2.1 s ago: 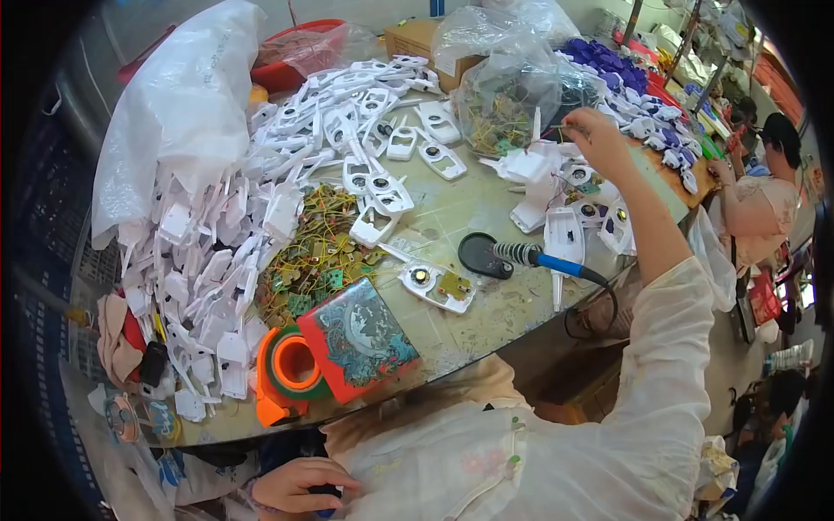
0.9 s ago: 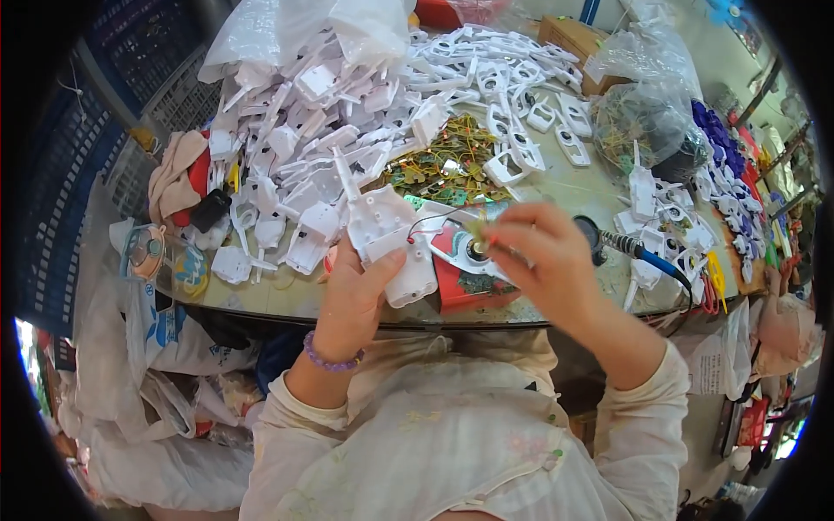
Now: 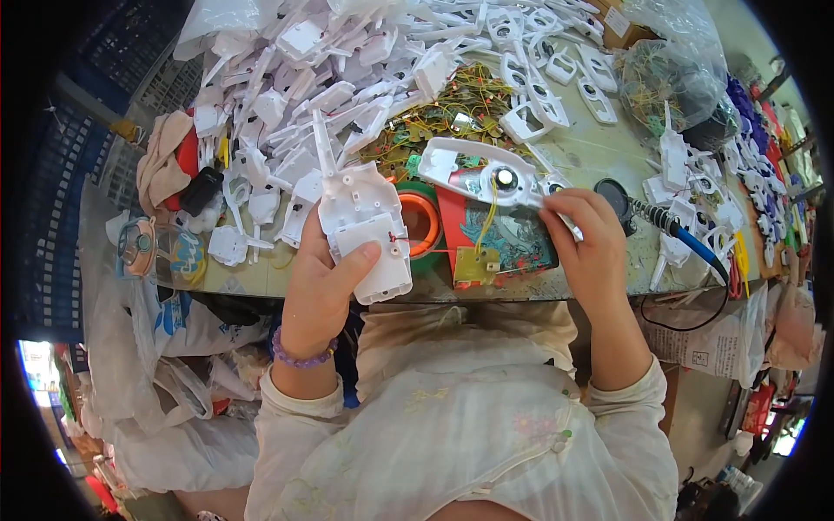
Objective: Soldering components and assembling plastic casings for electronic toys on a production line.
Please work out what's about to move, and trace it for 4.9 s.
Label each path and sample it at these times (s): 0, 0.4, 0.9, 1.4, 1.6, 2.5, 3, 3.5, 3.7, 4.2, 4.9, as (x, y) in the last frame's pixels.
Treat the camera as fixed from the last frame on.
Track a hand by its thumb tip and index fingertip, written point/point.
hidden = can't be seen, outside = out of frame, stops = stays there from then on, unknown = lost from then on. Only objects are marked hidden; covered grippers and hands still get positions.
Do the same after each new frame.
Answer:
white toy back casing with antenna: (364, 232) (383, 187) (586, 196) (567, 168) (538, 192) (511, 250) (381, 266) (387, 258) (409, 268) (409, 268) (425, 280)
white toy front casing with speaker: (485, 176) (471, 151) (467, 150) (385, 164) (407, 223) (407, 218) (407, 218) (407, 218) (409, 216) (413, 210) (430, 202)
green circuit board with wires: (476, 264) hidden hidden hidden hidden (432, 194) (425, 172) (480, 197) (478, 211) (480, 218) (462, 225)
left hand: (372, 245)/(355, 191) (401, 207)/(365, 144) (418, 164)/(434, 139) (401, 215)/(388, 202) (432, 278)/(423, 263) (425, 205)/(440, 194) (405, 181)/(414, 170) (456, 205)/(466, 192) (455, 208)/(480, 177) (422, 238)/(434, 216) (435, 238)/(438, 227)
right hand: (549, 213)/(552, 203) (457, 245)/(478, 189) (634, 199)/(566, 151) (575, 169)/(535, 142) (544, 209)/(516, 170) (539, 255)/(529, 230) (392, 306)/(390, 281) (392, 339)/(379, 306) (508, 242)/(512, 226) (496, 239)/(490, 204) (483, 229)/(464, 206)

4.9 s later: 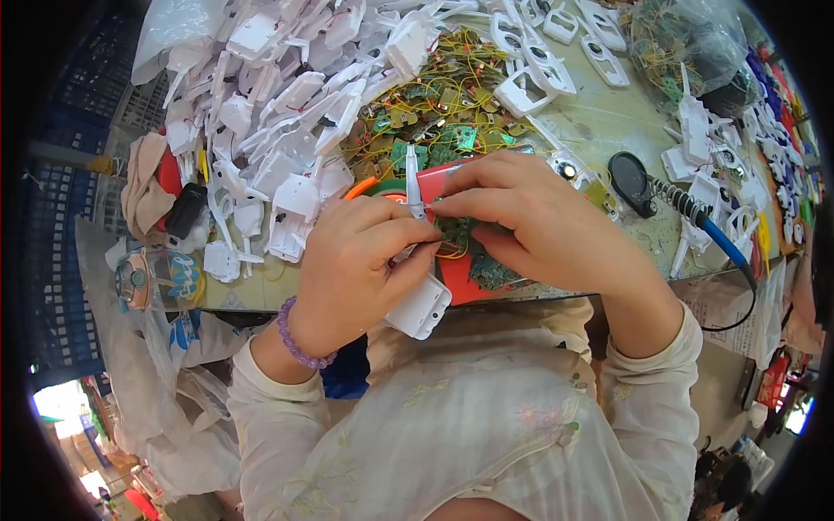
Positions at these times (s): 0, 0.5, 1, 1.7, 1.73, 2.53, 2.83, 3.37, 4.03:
white toy back casing with antenna: (414, 302) (414, 305) (419, 310) (417, 319) (418, 318) (416, 321) stops
blue-handled soldering iron: (717, 233) (717, 233) (717, 233) (717, 233) (717, 233) (717, 233) (718, 238) (711, 349) (544, 309)
left hand: (424, 249)/(426, 237) (426, 252)/(426, 232) (424, 263)/(425, 249) (432, 264)/(438, 249) (432, 264)/(438, 250) (428, 269)/(434, 252) (430, 269)/(435, 255) stops
right hand: (480, 232)/(455, 210) (464, 241)/(458, 214) (464, 241)/(456, 210) (469, 235)/(455, 193) (472, 233)/(459, 189) (722, 246)/(727, 245) (720, 225)/(722, 217) (764, 420)/(749, 382) (644, 395)/(650, 317)

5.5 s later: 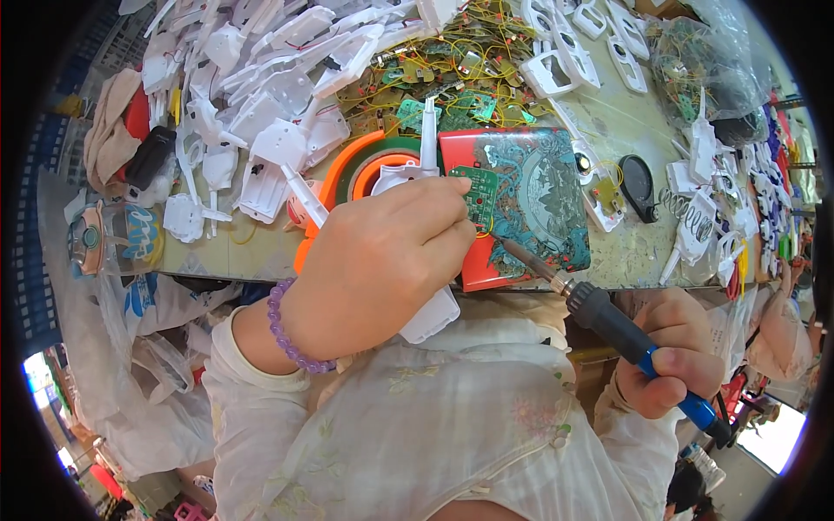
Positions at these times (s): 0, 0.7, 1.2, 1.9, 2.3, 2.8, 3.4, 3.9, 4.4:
white toy back casing with antenna: (427, 313) (426, 313) (430, 311) (427, 310) (420, 310) (402, 296) (360, 315) (257, 367) hidden
white toy front casing with speaker: (417, 171) (416, 172) (425, 167) (436, 162) (425, 165) (420, 190) (403, 265) (277, 348) hidden
green circuit board with wires: (477, 197) (476, 197) (474, 197) (474, 198) (468, 193) (463, 192) (428, 210) (286, 318) hidden
blue-handled soldering iron: (625, 339) (619, 334) (756, 325) (726, 251) (717, 249) stops
left hand: (442, 252)/(458, 231) (442, 252)/(456, 234) (447, 243)/(456, 229) (450, 238)/(456, 226) (449, 233)/(452, 220) (419, 234)/(404, 199) (381, 272)/(372, 243) (274, 343)/(268, 333) (338, 293)/(336, 290)
right hand: (654, 416)/(662, 357) (656, 412)/(656, 348) (764, 342)/(771, 353) (713, 232)/(717, 233) (630, 262)/(652, 263) (498, 253)/(512, 227) (540, 274)/(552, 259) (622, 295)/(621, 284) (582, 331)/(591, 326)

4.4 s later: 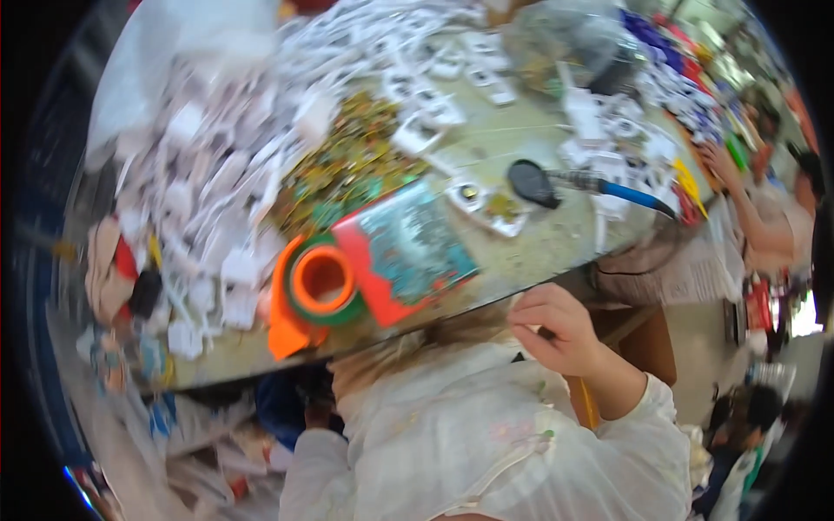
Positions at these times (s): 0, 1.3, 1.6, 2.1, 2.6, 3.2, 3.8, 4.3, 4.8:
white toy back casing with antenna: hidden (608, 40) outside (301, 240) (285, 272) (304, 281) (299, 279) (298, 285) (300, 270)
white toy front casing with speaker: hidden (612, 81) (538, 84) (402, 272) (430, 252) (388, 210) (404, 209) stops
green circuit board with wires: hidden hidden (595, 75) (461, 155) (363, 228) (357, 234) (364, 273) (363, 278) (362, 269)
left hand: (337, 390)/(334, 388) (354, 424)/(361, 404) (400, 364)/(378, 207) (296, 252)/(278, 206) (274, 282)/(245, 233) (302, 290)/(276, 265) (359, 328)/(340, 291) (356, 323)/(354, 310) (351, 305)/(348, 294)
right hand: (517, 328)/(518, 320) (632, 30)/(628, 34) outside (390, 227)/(382, 183) (435, 224)/(408, 223) (412, 245)/(393, 214) (409, 294)/(383, 277) (411, 310)/(387, 289) (405, 303)/(386, 283)

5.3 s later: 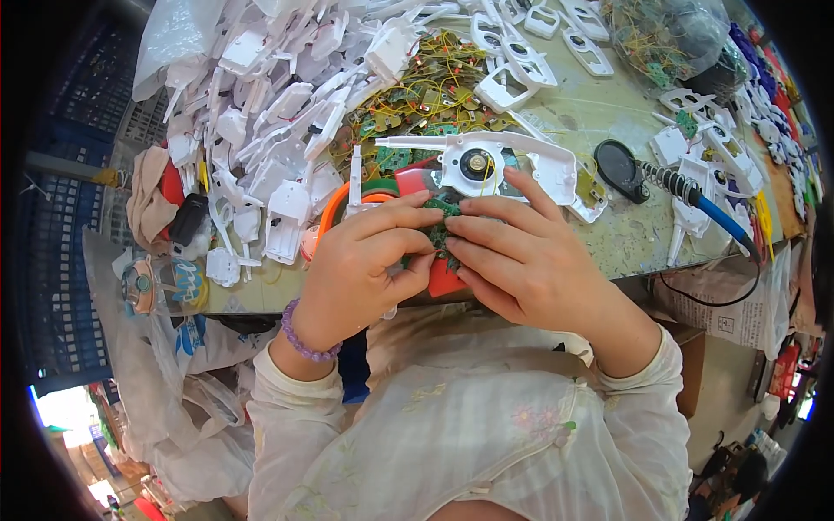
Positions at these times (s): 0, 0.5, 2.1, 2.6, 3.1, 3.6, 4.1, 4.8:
blue-handled soldering iron: (713, 211) (713, 211) (568, 314) (568, 312) (574, 309) (582, 296) (579, 295) (640, 300)
right hand: (475, 275)/(463, 250) (684, 251)/(693, 242) (631, 347)/(613, 319) (633, 346)/(614, 320) (638, 329)/(616, 312) (651, 299)/(628, 298) (650, 300)/(626, 302) (710, 324)/(683, 313)

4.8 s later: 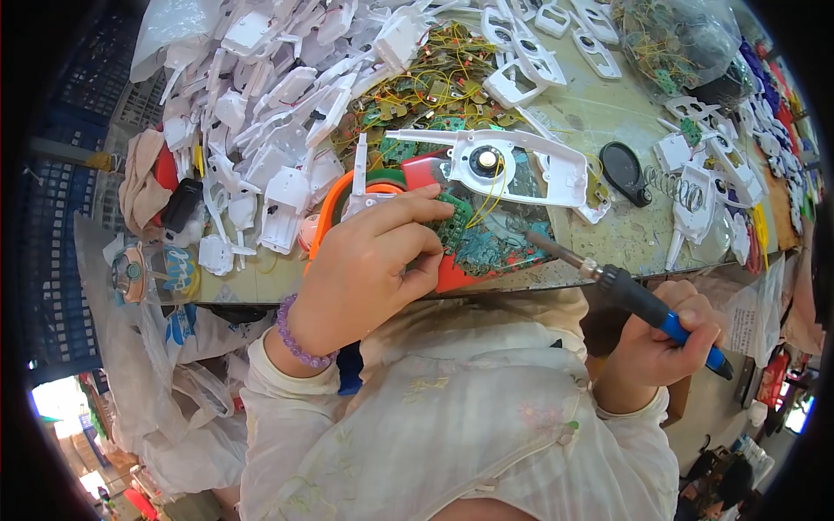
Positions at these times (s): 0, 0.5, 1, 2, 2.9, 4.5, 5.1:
blue-handled soldering iron: (648, 306) (684, 314) (719, 329) (712, 319) (647, 318) (603, 314) (598, 315)
thin solder wire: hidden hidden (553, 224) hidden (447, 274) (458, 275) (456, 273)
left hand: (427, 255)/(427, 249) (436, 263)/(438, 243) (580, 275)/(578, 268) (576, 254)/(575, 250) (422, 302)/(409, 283) (442, 305)/(447, 309) (443, 304)/(445, 306)
right hand: (710, 332)/(685, 320) (734, 340)/(709, 337) (735, 353)/(739, 352) (721, 341)/(738, 335) (711, 336)/(683, 324) (674, 344)/(645, 323) (665, 352)/(640, 325)

